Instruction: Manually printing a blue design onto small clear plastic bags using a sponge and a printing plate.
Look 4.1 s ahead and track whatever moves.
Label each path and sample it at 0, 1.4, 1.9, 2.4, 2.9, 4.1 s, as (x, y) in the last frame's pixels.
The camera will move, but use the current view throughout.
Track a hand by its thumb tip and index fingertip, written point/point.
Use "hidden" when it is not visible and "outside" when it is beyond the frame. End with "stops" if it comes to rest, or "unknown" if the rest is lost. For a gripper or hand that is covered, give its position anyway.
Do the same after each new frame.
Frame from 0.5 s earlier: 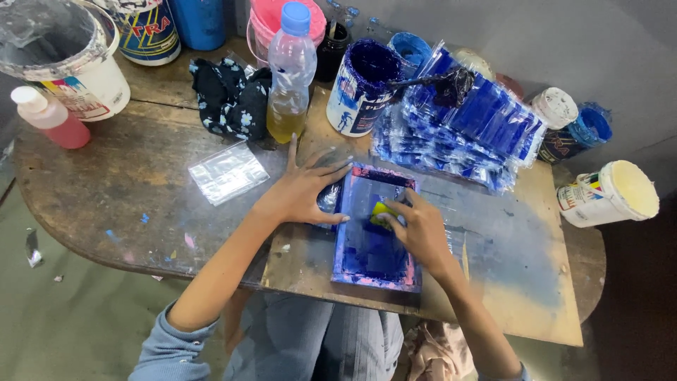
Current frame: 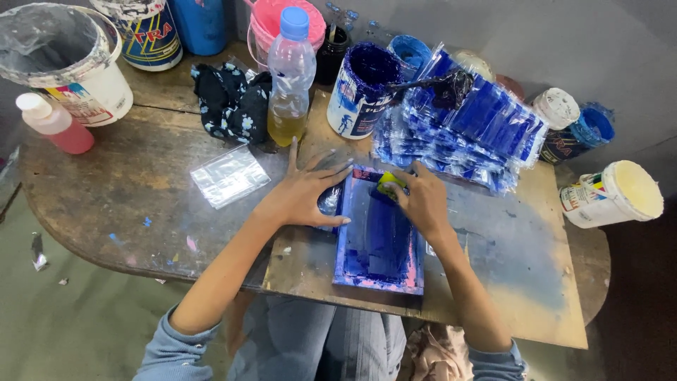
blue ink-stained screen printing frame: (380, 231) (378, 229) (378, 229) (381, 226) (381, 225) (415, 212)
yellow sponge squeegee: (389, 185) (413, 194) (413, 196) (413, 195) (413, 196) (454, 189)
left hand: (347, 223)/(351, 170) (315, 187)/(315, 163) (310, 190)/(313, 157) (312, 194)/(312, 159) (308, 193)/(309, 159) (309, 184)/(304, 186)
right hand: (390, 185)/(395, 178) (412, 213)/(421, 174) (409, 218)/(418, 185) (414, 225)/(429, 185) (413, 225)/(428, 184) (450, 206)/(464, 187)

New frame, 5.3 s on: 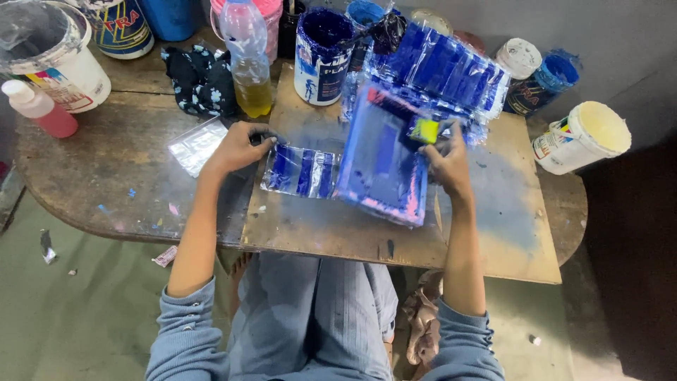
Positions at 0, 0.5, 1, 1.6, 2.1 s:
blue ink-stained screen printing frame: (385, 155) (359, 177) (361, 180) (370, 174) (360, 184)
yellow sponge squeegee: (423, 131) (389, 145) (389, 150) (399, 145) (388, 151)
left hand: (273, 140)/(276, 143) (275, 135)/(282, 130) stops
right hand: (421, 144)/(435, 126) (391, 159)/(399, 141) (389, 164)/(399, 145) (397, 160)/(408, 140) (388, 166)/(397, 147)

